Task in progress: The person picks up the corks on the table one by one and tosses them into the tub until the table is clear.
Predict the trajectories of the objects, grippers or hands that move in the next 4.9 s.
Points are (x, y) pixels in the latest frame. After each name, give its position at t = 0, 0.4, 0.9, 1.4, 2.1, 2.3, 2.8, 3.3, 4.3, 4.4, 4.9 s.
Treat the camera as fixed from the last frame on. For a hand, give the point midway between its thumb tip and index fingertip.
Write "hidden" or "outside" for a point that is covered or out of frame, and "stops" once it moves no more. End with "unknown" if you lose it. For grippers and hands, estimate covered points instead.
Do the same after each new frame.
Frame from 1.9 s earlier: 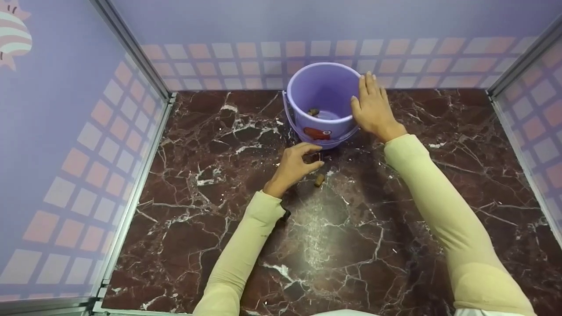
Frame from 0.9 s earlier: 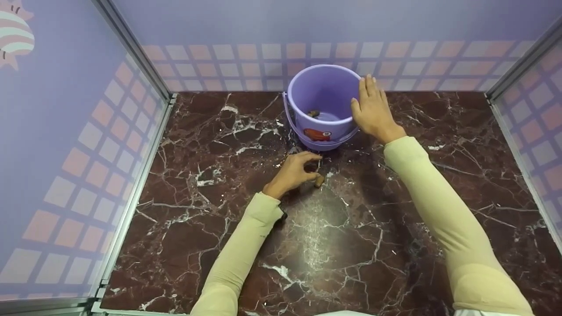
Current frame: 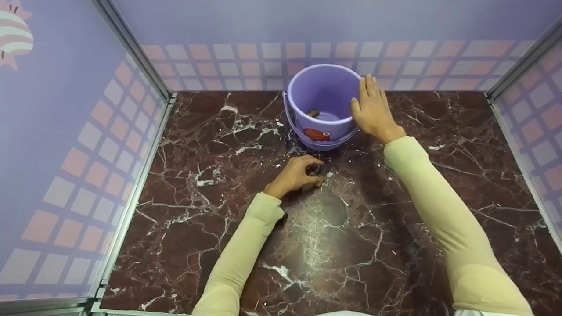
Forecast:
small brown cork: (320, 181) (320, 181) (322, 181) (323, 182) (324, 183) (324, 182) (323, 182) (322, 180) (321, 175) (321, 174) (321, 167)
left hand: (319, 168) (319, 172) (320, 175) (321, 178) (323, 181) (323, 180) (322, 179) (321, 177) (320, 169) (321, 168) (321, 163)

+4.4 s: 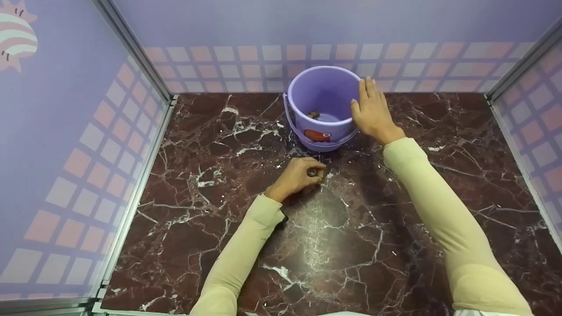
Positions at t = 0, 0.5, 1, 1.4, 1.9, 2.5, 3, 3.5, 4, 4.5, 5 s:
small brown cork: (321, 175) (321, 168) (322, 162) (322, 157) (324, 150) (327, 138) (327, 130) (325, 122) (322, 114) (320, 110) (319, 106)
left hand: (321, 169) (321, 164) (322, 158) (322, 153) (324, 146) (327, 133) (328, 127) (325, 119) (321, 111) (319, 107) (319, 103)

